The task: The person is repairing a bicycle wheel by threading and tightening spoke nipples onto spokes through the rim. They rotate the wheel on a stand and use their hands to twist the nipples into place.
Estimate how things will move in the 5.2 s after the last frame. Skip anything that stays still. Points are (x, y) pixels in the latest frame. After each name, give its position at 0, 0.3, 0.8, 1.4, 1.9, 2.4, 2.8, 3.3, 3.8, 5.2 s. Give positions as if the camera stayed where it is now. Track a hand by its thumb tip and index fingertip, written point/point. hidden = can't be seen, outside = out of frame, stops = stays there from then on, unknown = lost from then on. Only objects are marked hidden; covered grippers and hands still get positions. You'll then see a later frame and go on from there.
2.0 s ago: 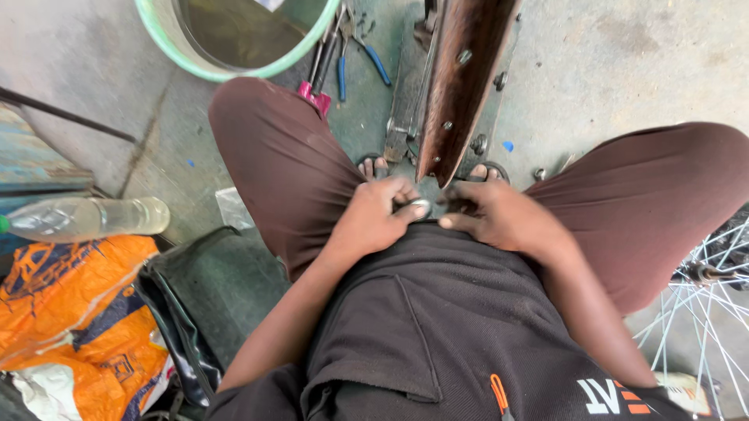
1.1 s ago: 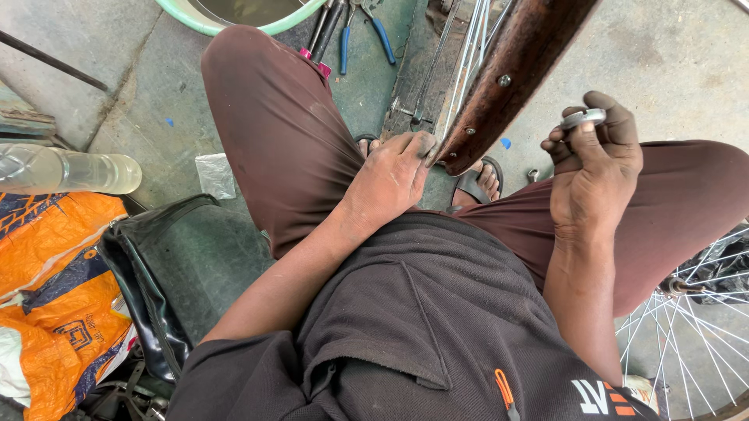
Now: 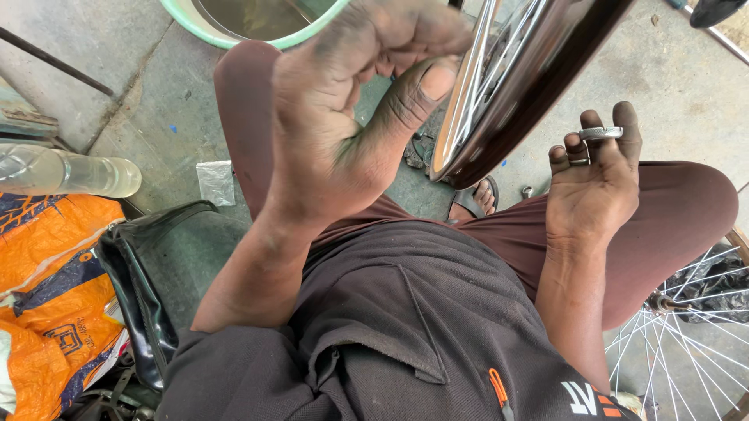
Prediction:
rusty spoked bicycle wheel: (515, 76) (530, 77) (537, 75) (545, 75) (536, 75) (516, 72) (516, 71) (507, 69) (485, 57) (452, 77)
round metal spoke key: (602, 133) (596, 139) (595, 138) (589, 136) (584, 136) (582, 133) (583, 131) (548, 142) (562, 143) (474, 136)
left hand: (451, 72)/(442, 56) (441, 100)/(443, 79) (445, 166)/(445, 118) (467, 190)/(463, 123) (459, 193)/(450, 166) (430, 173)/(434, 146) (440, 173)/(437, 152) (431, 168)/(439, 149) (469, 153)/(470, 132) (453, 166)/(464, 143)
right hand: (611, 146)/(624, 106) (611, 138)/(618, 111) (608, 137)/(615, 116) (597, 138)/(604, 115) (595, 135)/(601, 113) (591, 135)/(598, 112) (591, 133)/(597, 110) (555, 135)/(562, 122) (557, 139)/(559, 119) (482, 124)/(480, 119)

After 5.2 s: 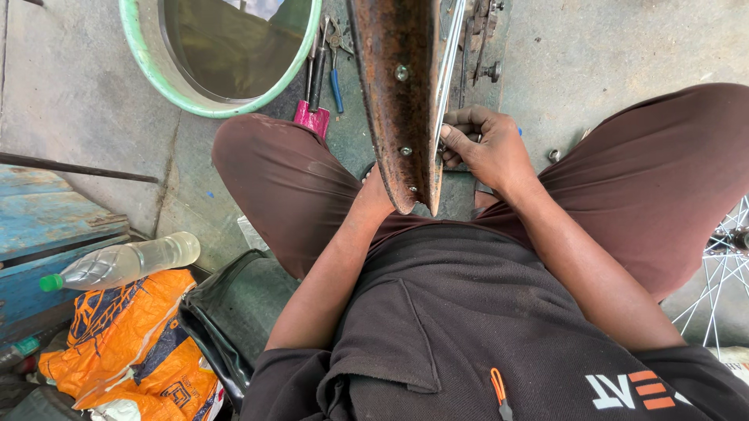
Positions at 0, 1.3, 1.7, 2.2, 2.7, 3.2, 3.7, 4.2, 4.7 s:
rusty spoked bicycle wheel: (404, 94) (348, 86) (356, 86) (372, 83) (362, 77) (369, 86) (372, 91) (359, 83) (375, 87)
round metal spoke key: (442, 143) (430, 152) (432, 153) (439, 150) (458, 132) (442, 159) (445, 152) stops
left hand: (436, 175)/(438, 150) (424, 155)/(434, 141) (449, 164)/(430, 154) (422, 147)/(420, 146) (422, 135)/(431, 129) (430, 140)/(438, 132) (434, 138)/(437, 127) (429, 149)/(431, 141) (438, 158)/(447, 138)
right hand: (444, 130)/(443, 123) (455, 130)/(471, 111) (457, 143)/(460, 129) (441, 153)/(443, 136) (463, 142)/(463, 134) (444, 157)/(449, 146) (448, 159)/(447, 137) (446, 146)/(465, 125) (476, 135)/(483, 117)

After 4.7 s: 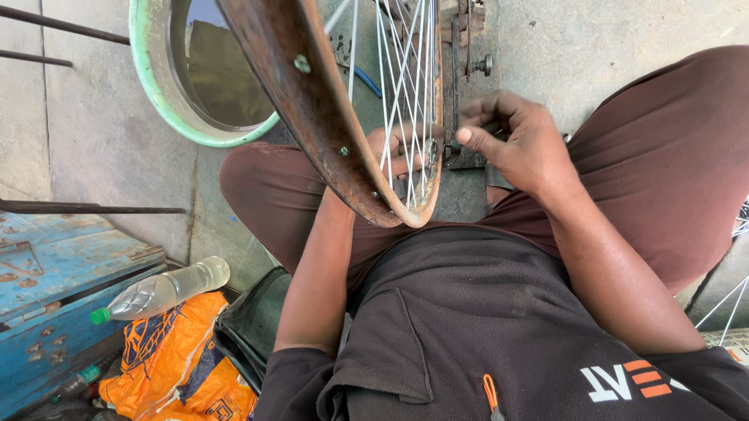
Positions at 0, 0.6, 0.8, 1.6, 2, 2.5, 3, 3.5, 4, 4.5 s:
round metal spoke key: (429, 152) (432, 155) (429, 159) (454, 133) (443, 147) (437, 147) (434, 151) (431, 155) (431, 157) (434, 164)
left hand: (427, 161)/(435, 138) (416, 155)/(414, 143) (415, 166)/(410, 145) (426, 151)/(420, 149) (419, 156)/(415, 158) (428, 145)/(419, 124) (426, 135)/(428, 125) (418, 148)/(419, 148) (430, 156)/(438, 144) (423, 170)/(420, 162)
right hand: (460, 135)/(467, 113) (434, 161)/(440, 145) (433, 156)/(433, 140) (464, 130)/(456, 114) (448, 142)/(440, 131) (449, 142)/(442, 131) (440, 150)/(435, 130) (436, 152)/(462, 121) (439, 184)/(443, 131) (436, 170)/(441, 138)

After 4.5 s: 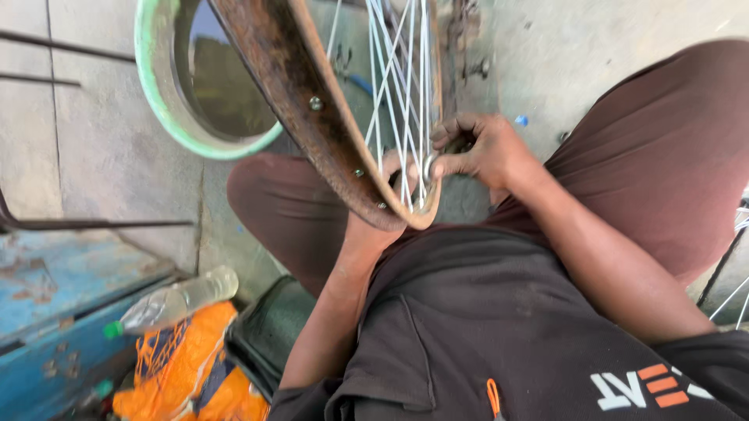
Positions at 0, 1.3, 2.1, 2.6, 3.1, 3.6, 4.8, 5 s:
rusty spoked bicycle wheel: (349, 99) (342, 79) (350, 104) (342, 114) (344, 119) (341, 109) (358, 138) (349, 120)
round metal spoke key: (429, 167) (438, 144) hidden hidden hidden hidden hidden hidden
left hand: (418, 175)/(414, 167) (427, 149)/(427, 144) (421, 212)/(415, 198) (381, 217)/(354, 200) (400, 225)/(386, 215) (386, 209)/(382, 191) (372, 329)/(375, 319) (369, 288)/(304, 233)
right hand: (432, 173)/(436, 140) (440, 145)/(439, 122) (431, 225)/(434, 199) (446, 216)/(446, 197) (456, 216)/(457, 199) (465, 218)/(465, 202) (463, 211)/(463, 199) (462, 210)/(463, 199)

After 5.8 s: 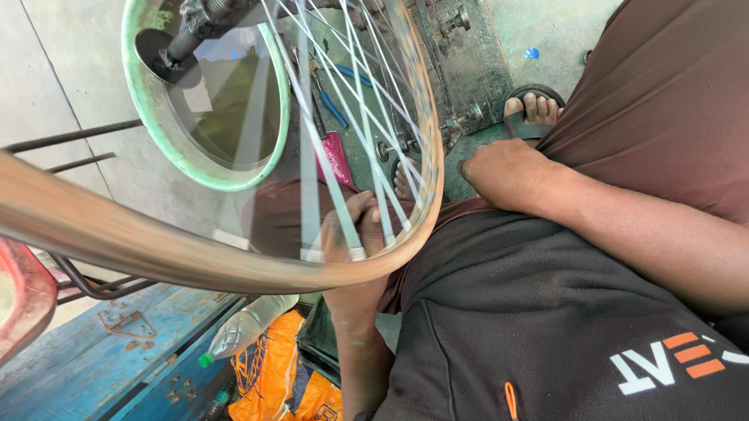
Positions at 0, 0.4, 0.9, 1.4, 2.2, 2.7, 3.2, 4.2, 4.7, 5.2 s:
rusty spoked bicycle wheel: (263, 134) (258, 130) (250, 127) (253, 127) (252, 120) (271, 115) (281, 96) (246, 171) (272, 145) (269, 156)
round metal spoke key: hidden hidden hidden hidden hidden hidden hidden (491, 162) (433, 105) (427, 132)
left hand: (383, 212)/(370, 202) (343, 235)/(338, 225) (391, 247)/(371, 232) (416, 215)/(406, 191) (407, 211)/(398, 189) (403, 207)/(392, 186) (405, 184)/(403, 164) (430, 215)/(425, 183) (412, 140)/(398, 110) (413, 158)/(398, 126)
right hand: (485, 182)/(479, 177) (485, 182)/(481, 178) (484, 188)/(482, 181) (482, 193)/(478, 182) (479, 197)/(477, 179) (483, 192)/(483, 179) (509, 187)/(505, 180) (482, 161)/(483, 142) (432, 101)/(427, 78) (430, 132)/(424, 111)

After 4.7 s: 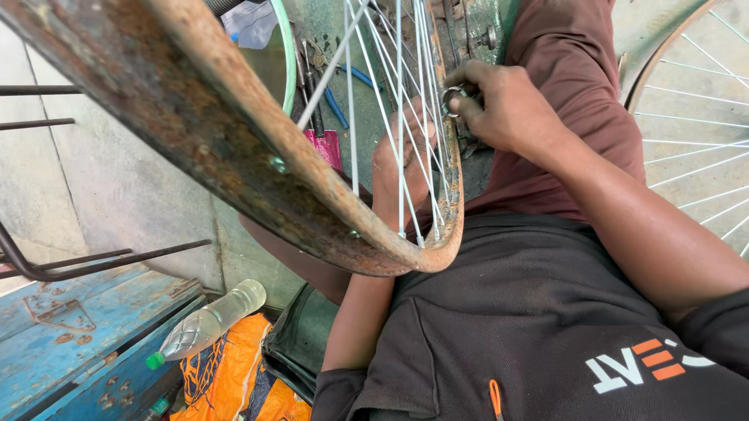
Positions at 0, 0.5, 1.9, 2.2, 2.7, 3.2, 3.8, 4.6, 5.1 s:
rusty spoked bicycle wheel: (293, 117) (291, 125) (314, 100) (309, 101) (305, 103) (289, 99) (298, 102) (335, 11) (294, 54)
round metal spoke key: (453, 102) (444, 127) (441, 138) (443, 144) (441, 140) (399, 122) (442, 156) (437, 179) (436, 155)
left hand: (431, 132)/(420, 102) (431, 147)/(421, 115) (432, 144)/(434, 127) (443, 156)/(453, 131) (458, 150)/(436, 136) (408, 129)/(402, 107) (446, 152)/(461, 137) (444, 179)/(434, 167) (446, 154)/(437, 135)
right hand: (453, 98)/(451, 76) (447, 128)/(443, 107) (453, 139)/(457, 122) (476, 198)/(475, 184) (474, 186)/(477, 175) (465, 186)/(455, 151) (467, 178)/(465, 151) (470, 193)/(470, 170) (461, 189)/(463, 154)

